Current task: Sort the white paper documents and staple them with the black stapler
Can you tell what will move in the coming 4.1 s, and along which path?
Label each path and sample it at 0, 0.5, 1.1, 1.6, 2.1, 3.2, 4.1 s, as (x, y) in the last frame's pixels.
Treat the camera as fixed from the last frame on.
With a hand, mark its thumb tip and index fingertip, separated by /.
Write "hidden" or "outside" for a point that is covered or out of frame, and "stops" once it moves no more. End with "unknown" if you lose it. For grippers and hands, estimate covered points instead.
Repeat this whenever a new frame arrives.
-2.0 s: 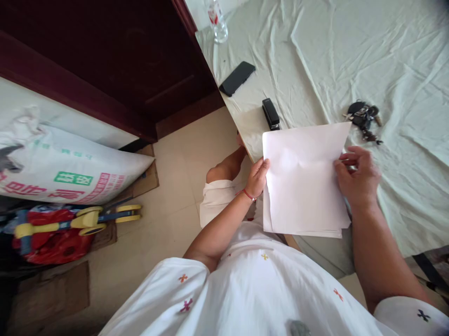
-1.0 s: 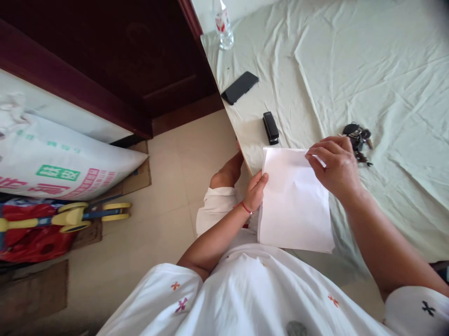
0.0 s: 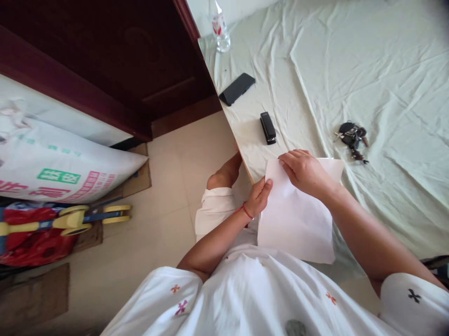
stack of white paper documents: (297, 209) (301, 186) (306, 202) (307, 193) (307, 185) (308, 178) (299, 194)
left hand: (271, 179)/(279, 184) (277, 199)/(280, 196) (286, 217)/(286, 221) (276, 147)/(271, 151) (266, 148)/(267, 147) (262, 136)/(276, 133) (271, 188)/(263, 199)
right hand: (282, 163)/(279, 167) (297, 129)/(290, 138) (289, 147)/(288, 153) (280, 148)/(279, 152) (284, 138)/(282, 143) (283, 132)/(281, 136) (303, 138)/(295, 138)

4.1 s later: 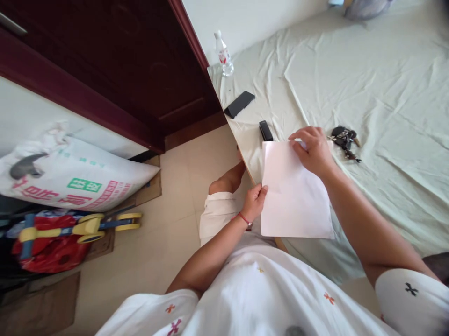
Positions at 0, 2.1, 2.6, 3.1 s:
stack of white paper documents: (296, 190) (289, 174) (279, 170) (263, 170)
blank white paper sheet: hidden hidden (344, 134) (296, 167)
left hand: (269, 186)/(264, 198) (272, 175)/(267, 170) (271, 174)/(265, 168) (269, 174)/(263, 167)

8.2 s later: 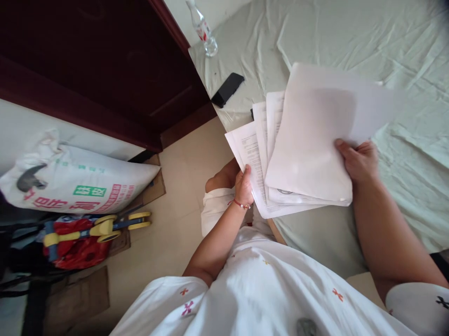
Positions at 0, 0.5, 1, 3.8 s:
stack of white paper documents: (258, 168) (279, 164) (272, 166) (256, 173)
blank white paper sheet: (319, 133) (334, 125) (350, 117) (308, 153)

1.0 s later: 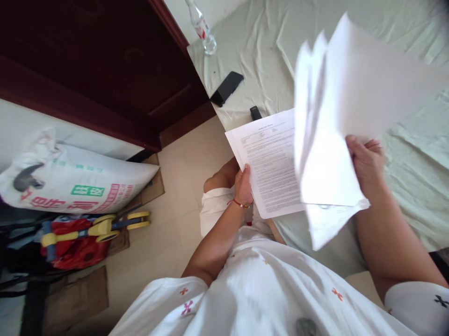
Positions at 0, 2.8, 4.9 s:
stack of white paper documents: (272, 165) (256, 172) (280, 161)
blank white paper sheet: (351, 117) (309, 153) (350, 134)
right hand: (349, 136)/(347, 138) (318, 154)/(320, 149) (350, 141)/(353, 136)

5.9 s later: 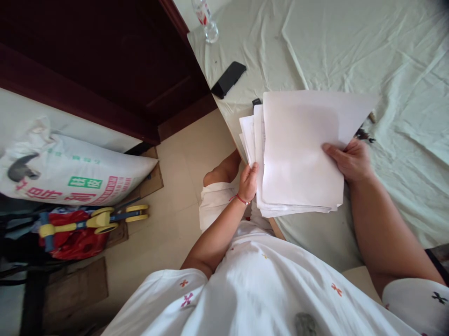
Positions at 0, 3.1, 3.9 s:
stack of white paper documents: (257, 166) (282, 161) (258, 169)
blank white paper sheet: (307, 147) (360, 121) (304, 156)
right hand: (322, 148)/(322, 145) (354, 136)/(355, 137) (321, 150)/(323, 147)

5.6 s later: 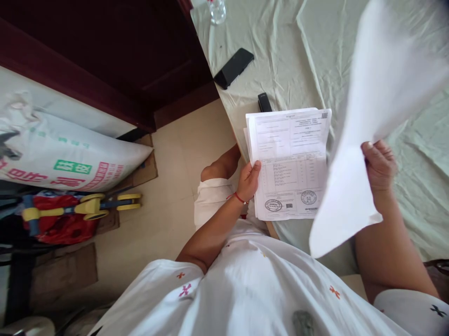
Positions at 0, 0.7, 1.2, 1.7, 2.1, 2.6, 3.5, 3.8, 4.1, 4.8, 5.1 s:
stack of white paper documents: (289, 164) (296, 166) (295, 168) (295, 167) (294, 179) (303, 198) (303, 201) (308, 205) stops
blank white paper sheet: (365, 131) (301, 161) (297, 164) (298, 165) (297, 181) (306, 201) (306, 201) (311, 205) stops
left hand: (259, 161)/(268, 160) (253, 161)/(261, 170) (264, 165)/(267, 163) (265, 164)/(269, 164) (266, 179)/(272, 177) (277, 197)/(279, 202) (278, 197)/(280, 202) (281, 203)/(284, 206) (282, 204)/(288, 199) (283, 205)/(288, 203) (283, 205)/(287, 204)
right hand: (361, 144)/(360, 152) (326, 154)/(329, 156) unknown

